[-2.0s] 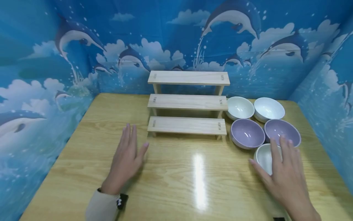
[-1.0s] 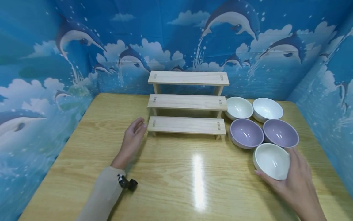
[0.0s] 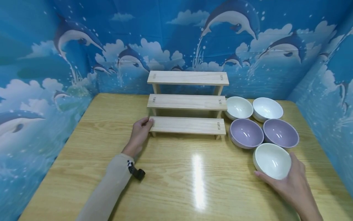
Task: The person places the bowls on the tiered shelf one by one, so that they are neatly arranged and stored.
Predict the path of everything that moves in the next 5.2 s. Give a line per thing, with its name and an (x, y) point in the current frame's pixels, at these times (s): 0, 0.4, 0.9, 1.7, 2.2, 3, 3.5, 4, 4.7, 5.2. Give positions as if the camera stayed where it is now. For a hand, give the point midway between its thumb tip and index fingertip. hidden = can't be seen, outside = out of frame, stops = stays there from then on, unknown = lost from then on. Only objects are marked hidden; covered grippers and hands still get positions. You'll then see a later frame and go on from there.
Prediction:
white ceramic bowl: (272, 161) (273, 161) (273, 161) (271, 162) (261, 160) (227, 151) (208, 141) (192, 125) (180, 102) (172, 88)
right hand: (275, 163) (276, 163) (277, 164) (272, 164) (261, 161) (228, 151) (210, 141) (193, 126) (182, 103) (174, 88)

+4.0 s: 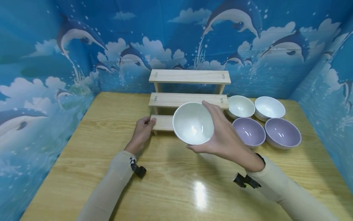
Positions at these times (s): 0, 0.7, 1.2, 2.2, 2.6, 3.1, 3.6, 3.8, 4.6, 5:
white ceramic bowl: (193, 124) (182, 101) (173, 86) (172, 69) (170, 66) stops
right hand: (194, 124) (183, 102) (176, 86) (174, 67) (172, 65) (170, 63) (169, 62) (169, 62) (177, 64) (183, 71)

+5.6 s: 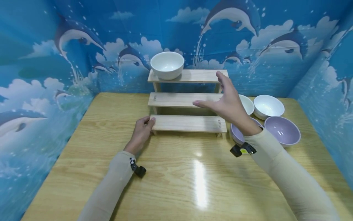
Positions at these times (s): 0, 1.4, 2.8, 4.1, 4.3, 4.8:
purple ceramic bowl: (282, 131) (282, 131) (282, 131) (283, 130) (285, 131) (292, 129)
right hand: (206, 84) (279, 111) (286, 131) (283, 132) (285, 132) (294, 131)

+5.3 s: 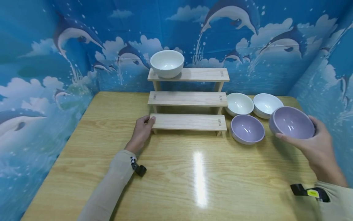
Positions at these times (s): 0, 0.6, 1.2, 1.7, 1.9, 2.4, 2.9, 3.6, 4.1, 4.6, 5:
purple ceramic bowl: (292, 123) (273, 114) (255, 107) (244, 99) (240, 96) (230, 87) (220, 77) (216, 67) (214, 63) stops
right hand: (293, 124) (272, 115) (254, 108) (245, 100) (241, 97) (231, 86) (221, 76) (216, 66) (216, 62) (215, 59) (214, 59)

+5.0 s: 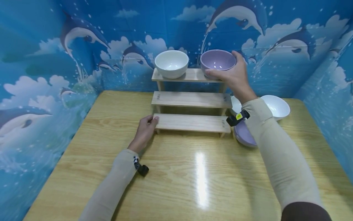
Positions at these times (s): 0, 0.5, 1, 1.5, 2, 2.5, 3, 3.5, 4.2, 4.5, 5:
purple ceramic bowl: (245, 133) (245, 133) (245, 133) (245, 133) (245, 133) (245, 133) (245, 133) (245, 133) (253, 132) stops

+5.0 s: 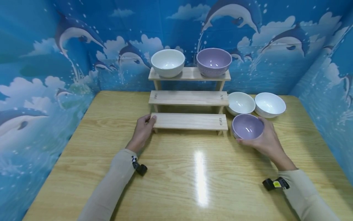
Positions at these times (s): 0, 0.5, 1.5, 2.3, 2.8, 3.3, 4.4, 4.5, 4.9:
purple ceramic bowl: (248, 128) (249, 129) (251, 128) (235, 125) (213, 123) (196, 119) (175, 107) (174, 106) (172, 101)
right hand: (248, 128) (250, 129) (251, 128) (236, 125) (214, 124) (197, 120) (178, 108) (177, 106) (175, 101)

